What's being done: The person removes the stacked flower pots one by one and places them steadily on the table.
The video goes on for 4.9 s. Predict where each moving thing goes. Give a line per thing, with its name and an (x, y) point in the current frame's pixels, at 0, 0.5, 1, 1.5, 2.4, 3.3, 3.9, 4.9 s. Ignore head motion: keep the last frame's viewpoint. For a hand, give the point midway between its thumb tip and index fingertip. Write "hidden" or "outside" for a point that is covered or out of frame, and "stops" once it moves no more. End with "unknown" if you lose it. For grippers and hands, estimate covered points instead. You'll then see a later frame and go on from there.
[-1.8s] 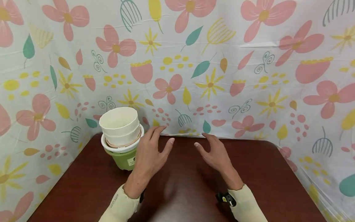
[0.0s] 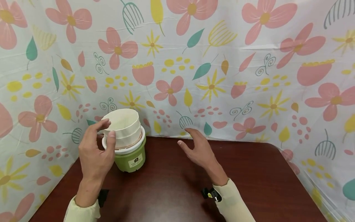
left hand: (116, 126) (97, 122) (98, 124) (99, 127) (109, 137) (111, 140) stops
right hand: (187, 136) (182, 135) (176, 131) (169, 129) (157, 124) (142, 122) (138, 126) (137, 128)

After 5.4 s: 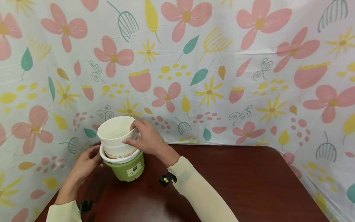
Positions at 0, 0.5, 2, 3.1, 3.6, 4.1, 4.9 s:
white faceted flower pot: (118, 131) (117, 131) (117, 123) (127, 115) (136, 116) (144, 116) (159, 121)
right hand: (134, 136) (133, 135) (135, 124) (146, 118) (155, 119) (163, 120) (176, 125)

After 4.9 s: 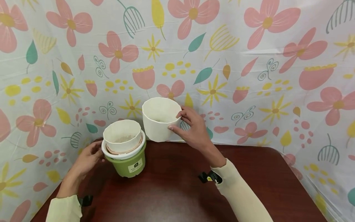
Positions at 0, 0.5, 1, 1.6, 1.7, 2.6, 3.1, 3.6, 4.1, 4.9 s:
white faceted flower pot: (161, 118) (169, 122) (173, 128) (178, 133) (178, 133) (178, 139) (179, 141) (178, 143) stops
right hand: (179, 123) (186, 127) (190, 133) (193, 137) (193, 138) (192, 142) (192, 146) stops

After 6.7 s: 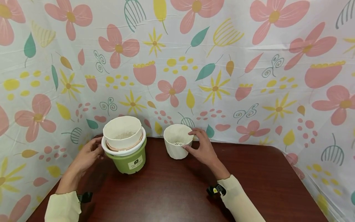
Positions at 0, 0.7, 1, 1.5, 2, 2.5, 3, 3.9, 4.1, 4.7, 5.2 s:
right hand: (192, 140) (187, 141) (184, 141) (181, 141) (177, 141) (172, 141) (165, 142) (155, 140) (153, 140) (147, 141) (141, 141)

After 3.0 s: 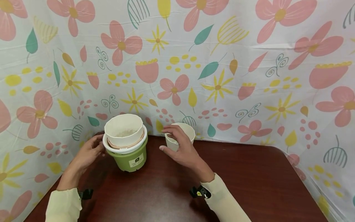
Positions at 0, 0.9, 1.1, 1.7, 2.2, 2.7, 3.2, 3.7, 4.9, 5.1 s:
right hand: (167, 140) (157, 138) (154, 138) (148, 139) (143, 139) (141, 139) (139, 138) stops

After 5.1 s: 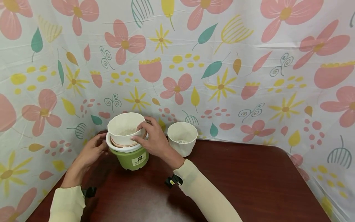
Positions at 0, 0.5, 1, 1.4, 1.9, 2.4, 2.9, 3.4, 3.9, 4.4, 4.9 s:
white faceted flower pot: (127, 129) (127, 128) (127, 126) (126, 123) (126, 120) (130, 119) (140, 117) (149, 118) (158, 120) (168, 123) (174, 126)
right hand: (141, 136) (141, 134) (141, 130) (142, 126) (142, 123) (148, 122) (157, 121) (166, 123) (176, 125) (186, 130) (192, 134)

